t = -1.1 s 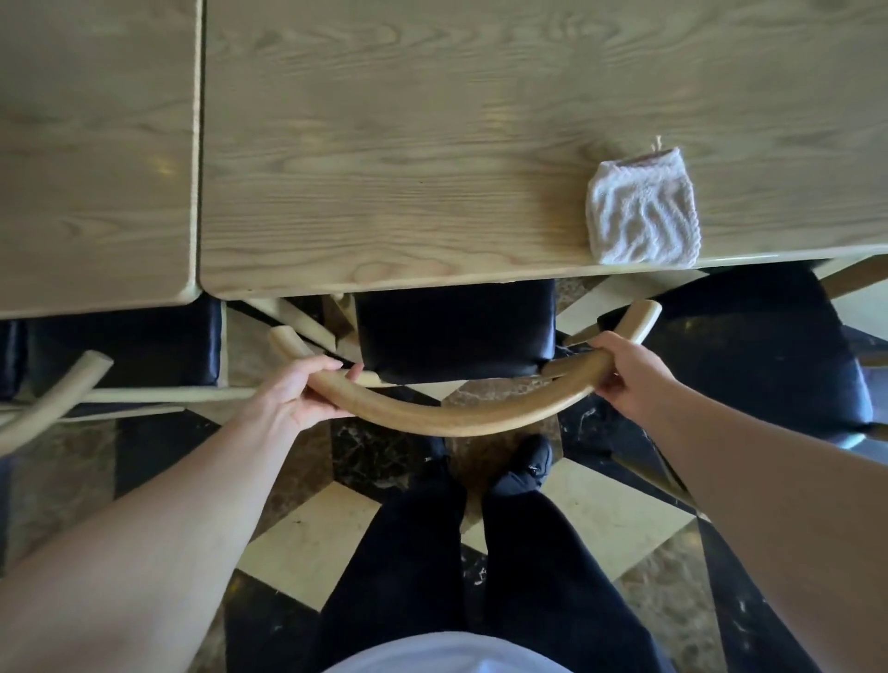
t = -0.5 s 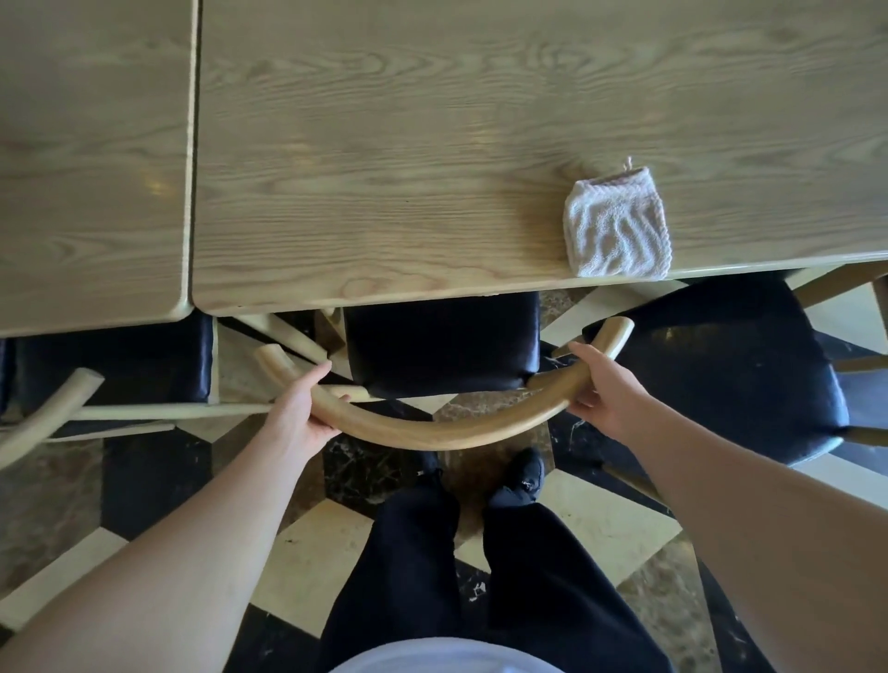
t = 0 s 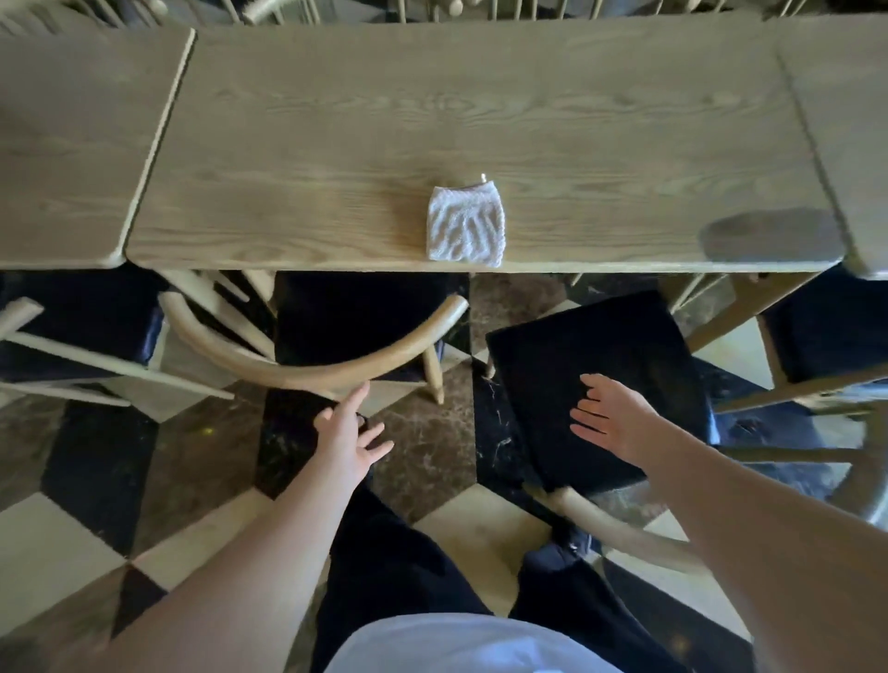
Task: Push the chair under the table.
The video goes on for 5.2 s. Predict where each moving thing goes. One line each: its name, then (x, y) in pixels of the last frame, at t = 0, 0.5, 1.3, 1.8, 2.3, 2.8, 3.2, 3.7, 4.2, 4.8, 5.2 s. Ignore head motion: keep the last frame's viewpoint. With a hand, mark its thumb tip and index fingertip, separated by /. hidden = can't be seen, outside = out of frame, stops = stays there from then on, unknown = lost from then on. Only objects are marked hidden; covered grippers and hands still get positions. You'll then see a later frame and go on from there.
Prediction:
wooden chair with black seat and curved backrest: (610, 409) (610, 409) (622, 422) (619, 422) (613, 423) (605, 403) (592, 383) (584, 372) (581, 363) stops
left hand: (374, 387)/(349, 399) (598, 494)/(573, 491) (654, 514)/(583, 523) (643, 488)/(595, 520) (622, 519)/(591, 532) (600, 472)/(572, 474) (562, 411)/(541, 417) (542, 366)/(511, 371) (531, 346)/(499, 353) (527, 339)/(498, 343) (522, 341)/(495, 347)
right hand: (576, 377)/(580, 389) (749, 488)/(743, 495) outside/(887, 469) (844, 430)/(838, 444) (843, 452)/(834, 435) (832, 435)/(828, 434) (795, 405)/(802, 403) (768, 371)/(774, 373) (749, 354)/(752, 354) (747, 346)/(757, 344) (742, 341)/(749, 340)

